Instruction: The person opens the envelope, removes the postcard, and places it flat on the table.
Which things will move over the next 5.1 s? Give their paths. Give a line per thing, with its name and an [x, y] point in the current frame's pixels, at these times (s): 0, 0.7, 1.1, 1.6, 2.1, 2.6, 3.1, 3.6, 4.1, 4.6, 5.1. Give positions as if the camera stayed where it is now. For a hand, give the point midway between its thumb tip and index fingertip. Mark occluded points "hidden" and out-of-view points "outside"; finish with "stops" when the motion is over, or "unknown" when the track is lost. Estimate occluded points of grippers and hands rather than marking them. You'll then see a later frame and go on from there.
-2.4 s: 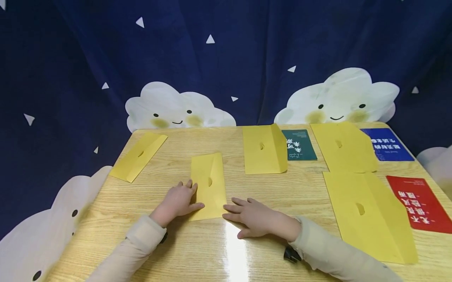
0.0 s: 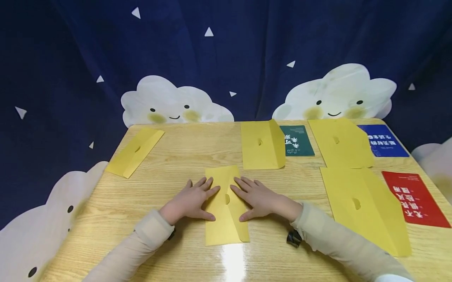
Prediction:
yellow envelope: [225, 204] [235, 213] [241, 215] [252, 214] [264, 213] [270, 211] stops
left hand: [220, 202] [228, 210] [234, 212] unknown

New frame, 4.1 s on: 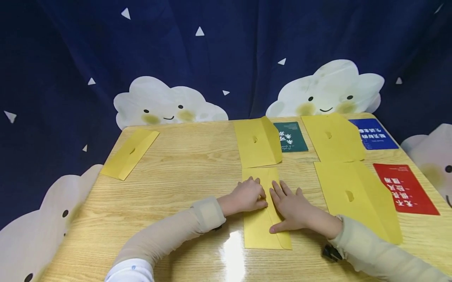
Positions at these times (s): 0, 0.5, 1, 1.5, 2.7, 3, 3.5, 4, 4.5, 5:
right hand: [271, 209] [271, 209] [274, 207] [280, 203] [290, 210] stops

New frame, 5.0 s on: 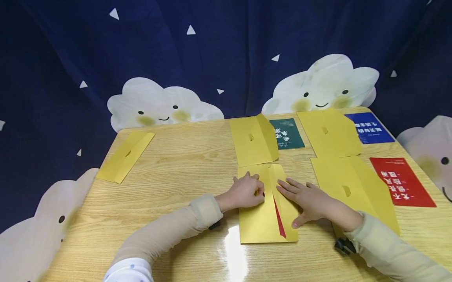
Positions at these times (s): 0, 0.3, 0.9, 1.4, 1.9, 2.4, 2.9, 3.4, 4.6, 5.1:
red postcard with white text: [279, 216] [279, 216] [279, 216] [279, 216] [279, 216] [276, 212] [276, 211] [278, 208] [281, 206] [282, 206]
left hand: [261, 196] [261, 194] [270, 187] [277, 194] [275, 195] stops

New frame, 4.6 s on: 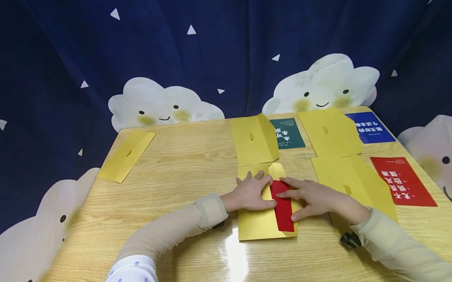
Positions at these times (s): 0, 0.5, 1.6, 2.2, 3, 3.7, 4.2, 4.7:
yellow envelope: [263, 209] [261, 211] [260, 212] [258, 207] [252, 205] [250, 206] [240, 213] [240, 213]
red postcard with white text: [282, 205] [282, 205] [287, 197] [299, 192] [306, 191] [299, 192] [295, 189] [295, 189]
left hand: [275, 194] [274, 195] [276, 195] [272, 200] [265, 201] [266, 197] [237, 183] [203, 176]
right hand: [285, 207] [284, 202] [298, 187] [309, 182] [315, 181] [311, 182] [283, 176] [240, 175]

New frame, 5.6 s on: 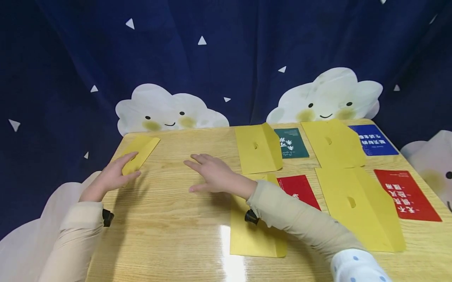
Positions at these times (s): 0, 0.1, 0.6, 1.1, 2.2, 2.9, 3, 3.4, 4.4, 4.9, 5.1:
yellow envelope: [136, 155] [136, 155] [132, 159] [133, 159] [160, 164] [173, 166] [175, 167] [182, 169] [196, 176] [203, 178] [203, 179]
left hand: [141, 162] [138, 161] [129, 165] [132, 171] [154, 177] [164, 174] [165, 174] [169, 177] [184, 188] [195, 184] [200, 178]
right hand: [189, 176] [185, 175] [171, 176] unknown

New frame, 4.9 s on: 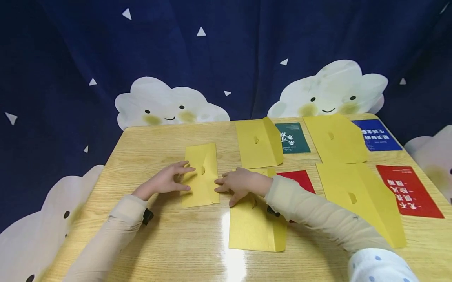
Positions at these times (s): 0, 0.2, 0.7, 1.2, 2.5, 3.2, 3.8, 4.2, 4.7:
left hand: [195, 179] [199, 173] [206, 171] [208, 171] [204, 171] stops

